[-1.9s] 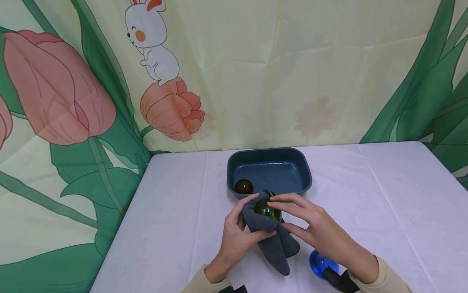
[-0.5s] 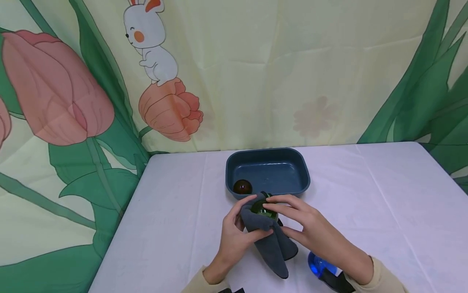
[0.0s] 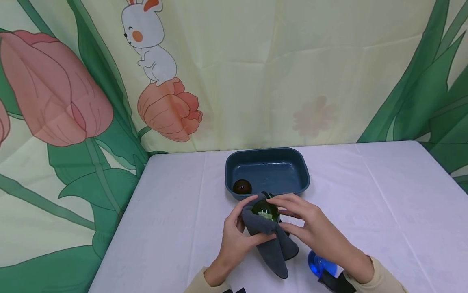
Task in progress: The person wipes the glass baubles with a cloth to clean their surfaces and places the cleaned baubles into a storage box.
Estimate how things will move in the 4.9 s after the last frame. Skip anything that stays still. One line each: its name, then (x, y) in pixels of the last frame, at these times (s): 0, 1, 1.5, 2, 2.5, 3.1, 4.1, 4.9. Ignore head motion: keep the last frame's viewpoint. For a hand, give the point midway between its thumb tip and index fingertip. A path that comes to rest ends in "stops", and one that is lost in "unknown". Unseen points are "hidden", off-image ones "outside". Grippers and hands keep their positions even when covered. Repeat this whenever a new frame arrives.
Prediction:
green glass bauble: (265, 212) (266, 212) (268, 214) (265, 212) (264, 213) (263, 212) (262, 201) (265, 179)
dark gray cloth: (270, 238) (271, 240) (271, 238) (269, 239) (269, 240) (269, 239) (262, 233) (255, 231)
left hand: (269, 214) (268, 213) (270, 216) (265, 212) (267, 214) (265, 213) (257, 208) (254, 217)
right hand: (275, 216) (278, 222) (278, 216) (278, 217) (277, 217) (277, 218) (268, 204) (266, 180)

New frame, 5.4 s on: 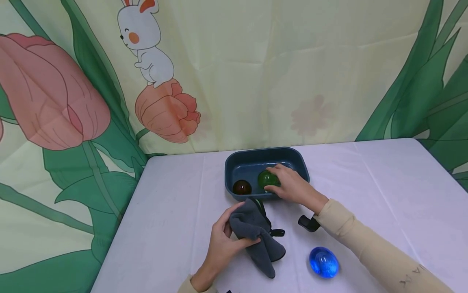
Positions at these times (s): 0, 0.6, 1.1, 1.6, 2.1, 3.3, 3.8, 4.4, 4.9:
green glass bauble: (268, 180) (270, 183) (269, 186) (289, 186) stops
blue glass bauble: (323, 262) (323, 262) (323, 262) (323, 262) (323, 262) (325, 262) (306, 240) (294, 218) (283, 217)
dark gray cloth: (257, 234) (258, 234) (258, 234) (258, 235) (260, 234) (261, 236) (264, 235) (271, 233) (274, 234)
left hand: (254, 220) (256, 220) (256, 220) (257, 221) (259, 220) (260, 221) (265, 220) (273, 221) (278, 220)
right hand: (269, 179) (270, 181) (273, 179) (284, 186) (298, 209) (317, 269) (302, 246) (293, 223) (283, 216)

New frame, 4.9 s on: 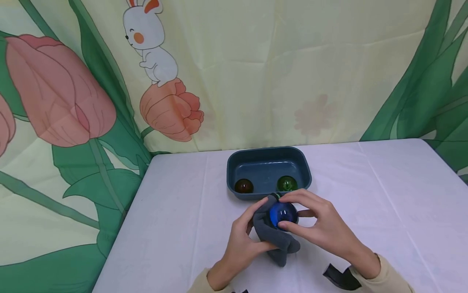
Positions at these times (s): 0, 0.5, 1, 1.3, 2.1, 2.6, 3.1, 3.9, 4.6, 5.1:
blue glass bauble: (283, 216) (277, 216) (272, 213) (271, 212) (270, 211) (268, 209) (268, 210) (269, 212) stops
left hand: (278, 218) (276, 216) (269, 214) (269, 212) (272, 213) (270, 209) (270, 211) (270, 213) stops

